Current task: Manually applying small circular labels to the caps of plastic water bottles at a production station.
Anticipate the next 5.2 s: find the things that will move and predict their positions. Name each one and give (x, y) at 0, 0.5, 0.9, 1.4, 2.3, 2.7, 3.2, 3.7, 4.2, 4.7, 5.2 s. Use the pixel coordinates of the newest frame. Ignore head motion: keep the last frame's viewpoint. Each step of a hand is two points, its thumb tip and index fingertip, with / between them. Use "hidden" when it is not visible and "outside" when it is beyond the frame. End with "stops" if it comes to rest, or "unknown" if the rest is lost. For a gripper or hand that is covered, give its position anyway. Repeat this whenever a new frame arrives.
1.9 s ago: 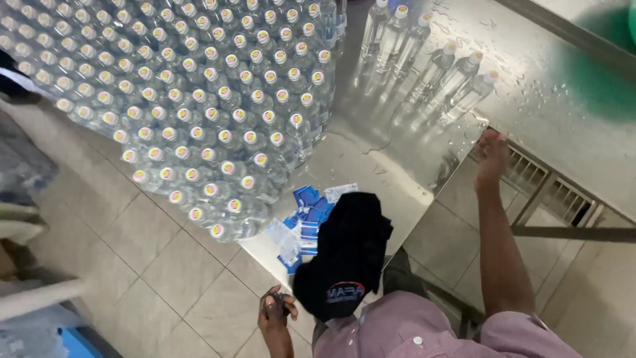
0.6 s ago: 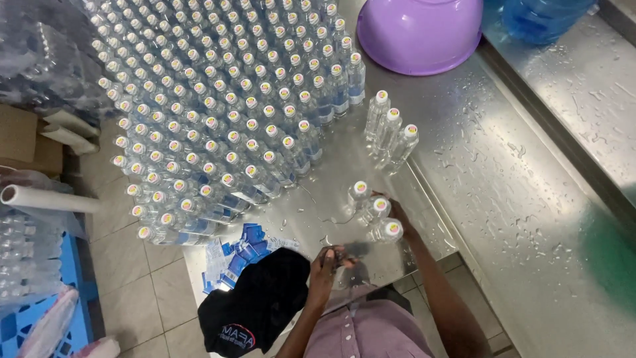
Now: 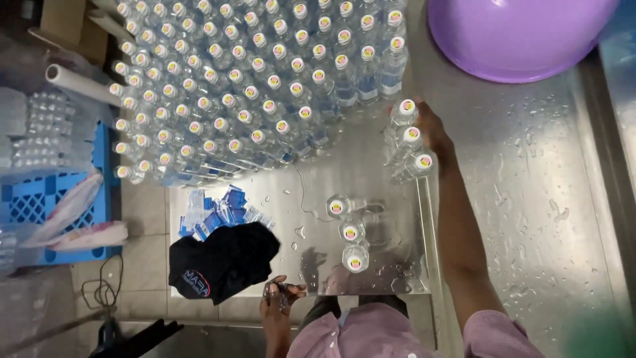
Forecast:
clear water bottle with white cap: (338, 207) (338, 207) (338, 207) (338, 207) (338, 207) (338, 207) (338, 207) (338, 207) (338, 207) (319, 210) (249, 224)
clear water bottle with white cap: (399, 120) (366, 166) (357, 204) (358, 206) (349, 211) stops
clear water bottle with white cap: (403, 145) (383, 186) (373, 222) (370, 224) (357, 237) stops
clear water bottle with white cap: (414, 167) (400, 205) (388, 245) (380, 248) (372, 258) (367, 264) stops
bunch of small clear plastic seals: (280, 292) (285, 297) (275, 307) (281, 303) (317, 309) (314, 298) (260, 299) (168, 310) (211, 261) (207, 256) (205, 260)
blue and white label sleeve: hidden hidden hidden hidden hidden hidden hidden (203, 229) (213, 250) (224, 233) (217, 236)
left hand: (272, 285)/(284, 279) (278, 292)/(291, 283) (268, 300)/(283, 292) (277, 290)/(293, 288) (313, 305)/(328, 311) (305, 304)/(315, 297) (246, 296)/(262, 279) (157, 296)/(164, 301) (216, 241)/(217, 250) (218, 240)/(215, 250) (213, 243)/(211, 250)
right hand: (417, 99)/(391, 109) (401, 183)/(375, 152) (366, 193)/(347, 191) (383, 198)/(373, 191) (326, 295)/(326, 273) (321, 293)/(320, 274) (272, 288)/(272, 274) (205, 226)/(209, 215) (203, 264)/(204, 260) (320, 202)/(336, 198) (253, 226)/(258, 209)

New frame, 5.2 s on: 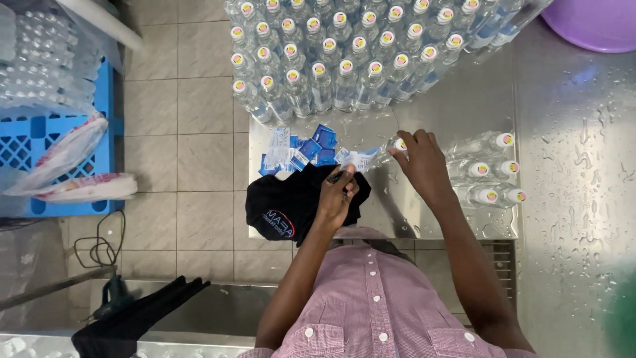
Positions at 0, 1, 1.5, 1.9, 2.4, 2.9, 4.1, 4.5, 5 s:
clear water bottle with white cap: (381, 153) (388, 152) (388, 152) (392, 153) (396, 153) (390, 154) (387, 147) (384, 116) (383, 107)
bunch of small clear plastic seals: (342, 184) (365, 175) (363, 178) hidden hidden hidden hidden hidden (297, 163)
blue and white label sleeve: (358, 159) (399, 169) (393, 177) (399, 146) (405, 146) (407, 147) (383, 149) (380, 121) (380, 112)
left hand: (352, 167)/(350, 174) (389, 168)/(386, 166) (383, 176)/(385, 170) (387, 141)/(386, 139) (391, 136)/(393, 132) (405, 136)/(407, 133) (307, 164)/(317, 166) (307, 159)/(297, 150) (308, 157)/(305, 158)
right hand: (394, 153)/(400, 136) (404, 184)/(413, 173) (404, 180)/(399, 173) (413, 148)/(410, 143) (416, 154)/(417, 145) (394, 161)/(420, 118) (376, 163)/(391, 146) (371, 135)/(388, 116) (369, 135)/(395, 113)

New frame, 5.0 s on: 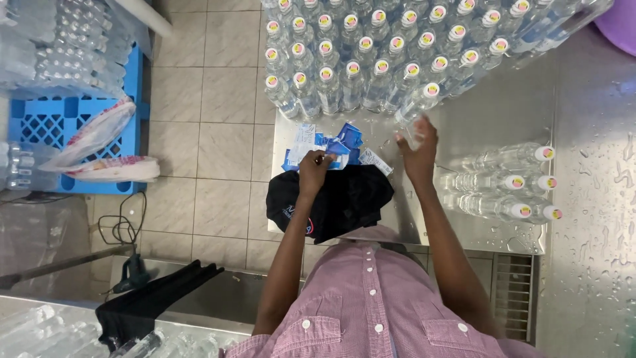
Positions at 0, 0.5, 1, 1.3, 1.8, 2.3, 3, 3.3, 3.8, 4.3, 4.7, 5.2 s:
clear water bottle with white cap: (479, 182) (479, 182) (463, 180) (414, 168) (415, 167) (415, 167) (415, 167) (417, 166) (419, 165) (411, 165) (410, 164) (429, 138)
bunch of small clear plastic seals: (319, 160) (345, 169) (339, 167) (339, 168) (377, 195) (396, 188) (380, 163) (394, 166) (394, 169) (382, 173) (366, 175) (357, 172)
blue and white label sleeve: (334, 154) (364, 164) (353, 160) (361, 159) (394, 168) (434, 173) (427, 158) (420, 160) (429, 165) (409, 164) (405, 165) (423, 141)
left hand: (331, 155)/(327, 156) (366, 163)/(356, 173) (357, 160)/(348, 173) (359, 160)/(354, 173) (385, 169)/(391, 177) (414, 171)/(410, 177) (399, 156)/(407, 151) (417, 162)/(420, 147) (413, 167)/(413, 151) (396, 169)/(399, 154) (378, 169)/(381, 160) (369, 166)/(372, 159)
right hand: (396, 137)/(425, 116) (394, 164)/(397, 154) (482, 172)/(496, 174) (416, 161)/(432, 157) (411, 168)/(407, 149) (456, 164)/(453, 152) (437, 152)/(426, 143) (426, 165)/(415, 157) (414, 176)/(442, 140) (400, 175)/(439, 138) (390, 177)/(415, 148) (404, 149)/(432, 131)

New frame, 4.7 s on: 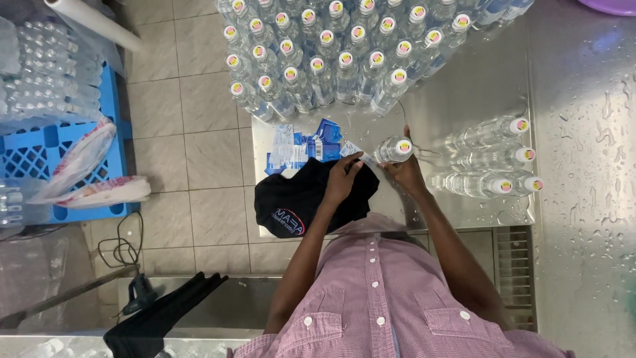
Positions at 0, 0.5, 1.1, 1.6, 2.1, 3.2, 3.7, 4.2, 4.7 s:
clear water bottle with white cap: (391, 151) (407, 122) (415, 96) stops
clear water bottle with white cap: (487, 133) (487, 133) (465, 136) (447, 138) (397, 160) (404, 157) stops
bunch of small clear plastic seals: (349, 167) (339, 166) hidden hidden hidden (346, 192) (346, 200) (350, 186) (362, 183)
blue and white label sleeve: (386, 153) (401, 126) (408, 103) stops
blue and white label sleeve: hidden hidden hidden hidden (285, 146) (357, 179) (357, 183) (380, 173) (398, 172)
left hand: (360, 160)/(362, 150) (350, 158)/(353, 151) (345, 164)/(347, 158) (308, 156)/(308, 150) (290, 148)/(281, 136) (355, 179)/(362, 173) (355, 177)/(351, 186) (369, 180)/(367, 172) (381, 174)/(387, 176)
right hand: (373, 166)/(394, 134) (383, 136)/(409, 114) (467, 119)/(496, 91) (461, 128)/(464, 119) (413, 158)/(418, 142) (355, 173)/(355, 163) (360, 187)/(350, 173) (387, 176)/(398, 164) (414, 173)/(424, 158)

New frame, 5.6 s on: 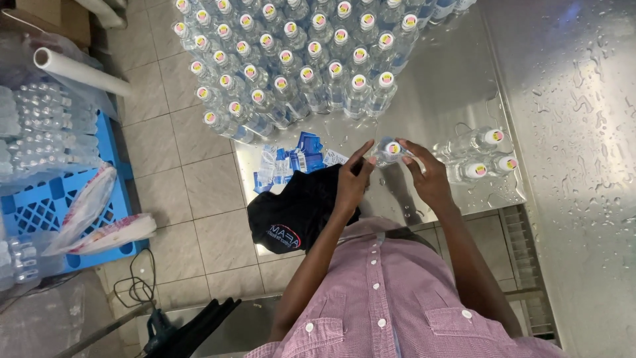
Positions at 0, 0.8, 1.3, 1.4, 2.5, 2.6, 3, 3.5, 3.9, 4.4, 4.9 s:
clear water bottle with white cap: (459, 171) (459, 171) (459, 171) (459, 171) (449, 172) (436, 167) (397, 123) stops
clear water bottle with white cap: (385, 156) (384, 158) (383, 152) (382, 140) (374, 119) stops
bunch of small clear plastic seals: hidden hidden hidden hidden hidden hidden (292, 177) (346, 177) (371, 181) (380, 164) hidden
blue and white label sleeve: (390, 152) (382, 160) (378, 155) (377, 144) (371, 125) stops
blue and white label sleeve: hidden hidden hidden hidden (288, 162) (286, 157) (305, 164) (375, 165) (395, 155) (418, 141) (411, 105)
left hand: (373, 163)/(372, 143) (367, 168)/(371, 154) (335, 169)/(341, 160) (315, 170)/(319, 160) (280, 160)/(281, 157) (275, 160)/(277, 159) (304, 168)/(305, 174) (368, 167)/(367, 175) (398, 171)/(396, 161) (389, 141)/(403, 140) (393, 122)/(391, 105)
right hand: (402, 156)/(400, 141) (375, 171)/(394, 140) (370, 165)/(386, 142) (370, 154)/(387, 133) (463, 165)/(477, 163) (450, 160)/(463, 157) (399, 105)/(411, 99) (382, 162)/(394, 139) (402, 158)/(406, 145) (435, 140)/(436, 133) (429, 103)/(428, 97)

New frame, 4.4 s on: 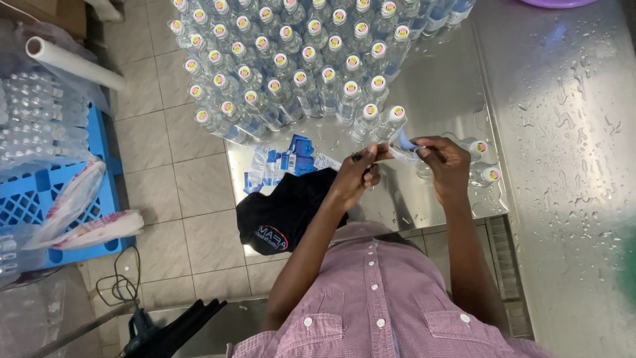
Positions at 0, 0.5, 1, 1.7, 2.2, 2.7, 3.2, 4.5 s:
clear water bottle with white cap: (386, 127) (386, 127) (392, 124) (394, 118) (392, 123) (392, 121) (384, 110) (384, 110)
bunch of small clear plastic seals: (365, 169) hidden hidden hidden hidden (335, 201) (336, 193) (333, 184)
blue and white label sleeve: (402, 148) (398, 113) (397, 108) (394, 123) (389, 128) (391, 128) (388, 115) (388, 115)
left hand: (374, 148)/(388, 147) (380, 129)/(379, 113) (388, 134)/(387, 113) (380, 144)/(383, 126) (366, 177)/(368, 160) (335, 190)/(342, 180) (339, 186)/(346, 167) (343, 173)/(349, 176)
right hand: (419, 148)/(420, 142) (415, 113)/(414, 107) (391, 136)/(414, 104) (383, 132)/(406, 106) (380, 142)/(400, 117) (381, 140)/(401, 120) (387, 133)/(416, 109) (360, 159)/(355, 149)

